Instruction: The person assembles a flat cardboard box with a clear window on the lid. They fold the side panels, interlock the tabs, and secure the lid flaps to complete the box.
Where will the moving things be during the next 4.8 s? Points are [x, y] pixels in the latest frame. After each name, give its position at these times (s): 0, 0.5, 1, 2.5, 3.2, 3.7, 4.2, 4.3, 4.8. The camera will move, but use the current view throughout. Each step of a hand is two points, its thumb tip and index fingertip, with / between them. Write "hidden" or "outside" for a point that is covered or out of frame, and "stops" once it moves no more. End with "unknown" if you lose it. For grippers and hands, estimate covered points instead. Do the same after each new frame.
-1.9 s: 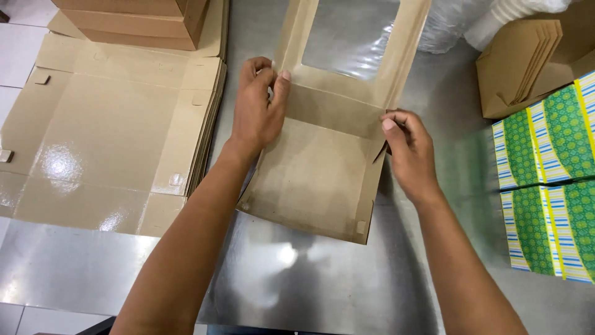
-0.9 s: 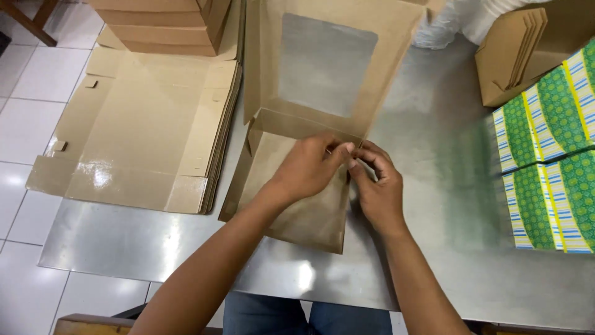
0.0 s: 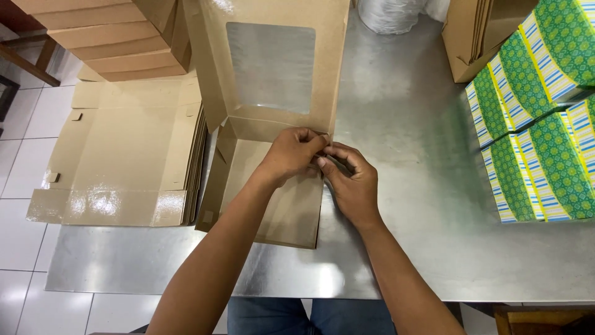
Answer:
brown cardboard box with clear window lid: [274, 128] [273, 129] [273, 131] [274, 134] [271, 136] [273, 137] [275, 138] [281, 139] [289, 157]
left hand: [327, 141]/[326, 149] [315, 141]/[315, 151] [317, 143]/[317, 153] [320, 146]/[328, 152] [324, 150]/[330, 156] [323, 154]/[331, 162] [326, 161]/[330, 158] [324, 168]/[335, 162] [229, 178]/[205, 124]
right hand: [319, 160]/[325, 149] [334, 156]/[343, 143] [339, 157]/[340, 138] [328, 147]/[330, 142] [331, 147]/[334, 154] [335, 140]/[332, 152] [333, 154]/[335, 150] [337, 158]/[341, 150] [356, 157]/[364, 162]

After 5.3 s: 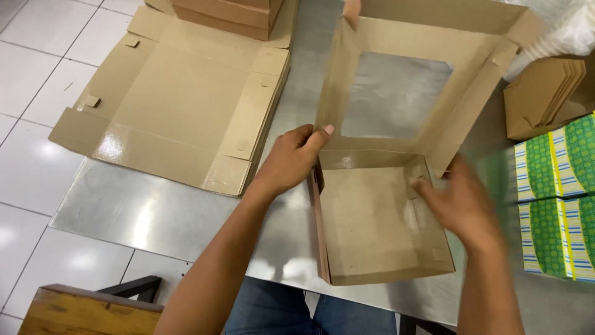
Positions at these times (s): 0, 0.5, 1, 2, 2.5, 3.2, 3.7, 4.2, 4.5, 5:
brown cardboard box with clear window lid: [377, 156] [375, 158] [377, 162] [381, 166] [380, 166] [381, 165] [382, 164] [385, 166] [387, 166] [391, 166]
left hand: [329, 128]/[301, 150] [323, 133]/[321, 154] [311, 161]/[295, 141] [304, 179]/[305, 164] [310, 177]/[309, 167] [314, 179]/[311, 167] [314, 177]/[311, 165] [310, 169]/[315, 179] [318, 166]/[323, 179] [326, 177]/[322, 167]
right hand: [416, 181]/[432, 160] [315, 158]/[318, 172] [324, 169]/[323, 175] [325, 173]/[326, 176] [328, 170]/[328, 175] [326, 170]/[326, 173] [328, 168]/[329, 170] [330, 169]/[327, 171] [328, 171]/[325, 174] [327, 176]/[325, 173]

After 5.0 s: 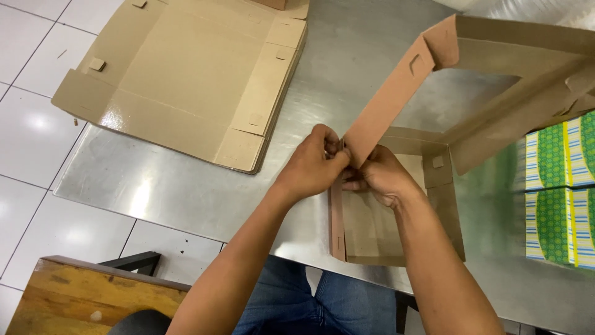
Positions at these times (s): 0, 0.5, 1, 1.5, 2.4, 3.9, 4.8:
brown cardboard box with clear window lid: [409, 147] [408, 150] [403, 150] [394, 145] [399, 189] [387, 184] [360, 207]
left hand: [342, 156]/[337, 145] [342, 153]/[332, 150] [326, 157]/[324, 154] [327, 156]/[325, 152] [371, 205]/[335, 185] [400, 176]/[400, 147] [398, 121]/[411, 98]
right hand: [341, 156]/[338, 153] [371, 174]/[364, 175] [452, 160]/[455, 158] [442, 158]/[440, 167] [446, 215]/[459, 237] [423, 192]/[433, 156] [421, 202]/[426, 169]

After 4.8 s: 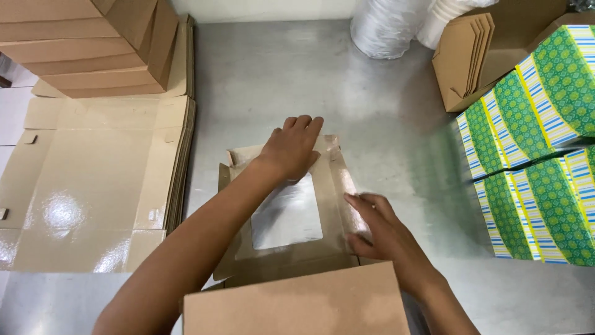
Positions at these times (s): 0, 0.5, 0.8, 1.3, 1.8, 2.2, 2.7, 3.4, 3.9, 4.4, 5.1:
brown cardboard box with clear window lid: [290, 262] [292, 267] [293, 265] [292, 266] [291, 268] [288, 271] [288, 273] [291, 275] stops
left hand: [311, 155]/[317, 127] [321, 146]/[328, 139] [319, 143]/[324, 144] [313, 156]/[329, 149] [329, 150]/[336, 151] [324, 159]/[316, 159] [322, 156]/[322, 164] [322, 152]/[323, 160] [326, 156]/[324, 163] [331, 156]/[329, 162] [329, 160]/[330, 162]
right hand: [348, 241]/[345, 201] [337, 180]/[334, 161] [337, 182]/[335, 161] [336, 180]/[343, 156] [348, 167]/[347, 156] [339, 159]/[334, 161] [337, 159]/[331, 160] [335, 160]/[331, 164] stops

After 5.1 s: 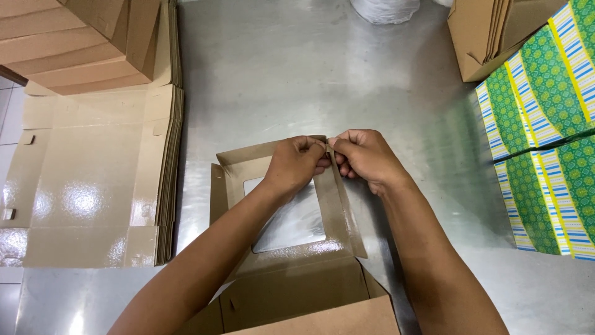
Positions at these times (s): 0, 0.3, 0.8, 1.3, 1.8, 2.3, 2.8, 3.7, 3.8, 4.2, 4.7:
brown cardboard box with clear window lid: [293, 268] [293, 269] [294, 268] [296, 269] [305, 268] [298, 270] [282, 271] [284, 279] stops
left hand: [325, 145]/[328, 147] [324, 147]/[328, 152] [325, 148]/[331, 157] [302, 157]/[306, 166] [209, 177]/[200, 152] [229, 181]/[227, 160] [210, 183]/[218, 163] [212, 183]/[217, 168] [212, 183]/[218, 169] [216, 183]/[220, 171] [218, 180]/[224, 178]
right hand: [334, 143]/[332, 151] [329, 144]/[330, 151] [327, 137]/[331, 150] [338, 147]/[344, 161] [335, 146]/[343, 159] [242, 172]/[243, 168] [210, 172]/[229, 180] [225, 181]/[229, 181] [226, 181]/[228, 182] [224, 180]/[228, 181] [231, 181]/[235, 178]

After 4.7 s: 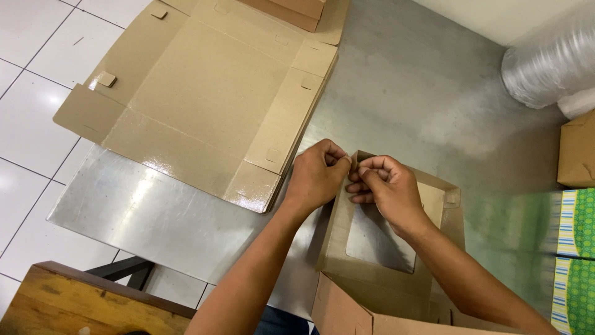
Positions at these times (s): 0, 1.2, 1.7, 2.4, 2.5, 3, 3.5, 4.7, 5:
brown cardboard box with clear window lid: [383, 282] [382, 285] [383, 285] [380, 284] [380, 285] [379, 285] [379, 287] [367, 288] [369, 290]
left hand: [345, 161]/[344, 161] [344, 162]/[345, 170] [342, 163]/[346, 171] [347, 161]/[345, 172] [348, 163]/[345, 172] [350, 158]/[349, 168] [363, 160]/[348, 150] [325, 164]/[330, 168] [335, 160]/[328, 162]
right hand: [361, 169]/[358, 166] [360, 164]/[355, 169] [361, 165]/[357, 169] [364, 165]/[356, 166] [362, 168]/[356, 166] [356, 173]/[354, 167] [359, 163]/[350, 172] [483, 172]/[476, 166] [472, 196]/[460, 195]

